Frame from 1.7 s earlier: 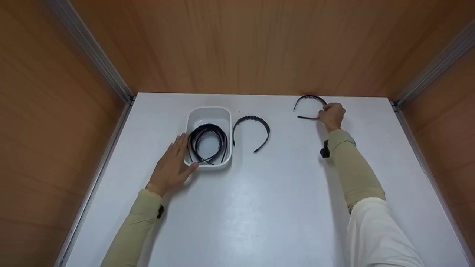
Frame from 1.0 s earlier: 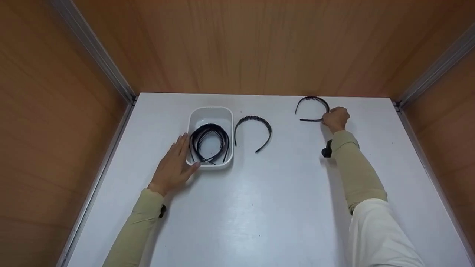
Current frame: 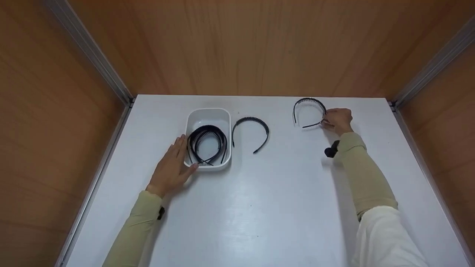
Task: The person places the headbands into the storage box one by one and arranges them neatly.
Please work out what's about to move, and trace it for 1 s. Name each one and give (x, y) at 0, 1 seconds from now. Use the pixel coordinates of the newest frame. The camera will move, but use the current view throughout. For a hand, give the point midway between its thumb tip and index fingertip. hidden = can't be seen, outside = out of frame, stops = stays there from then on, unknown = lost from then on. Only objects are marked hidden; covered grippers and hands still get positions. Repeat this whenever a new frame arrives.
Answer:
black toothed headband: (310, 112) (291, 108)
right hand: (321, 114) (305, 107)

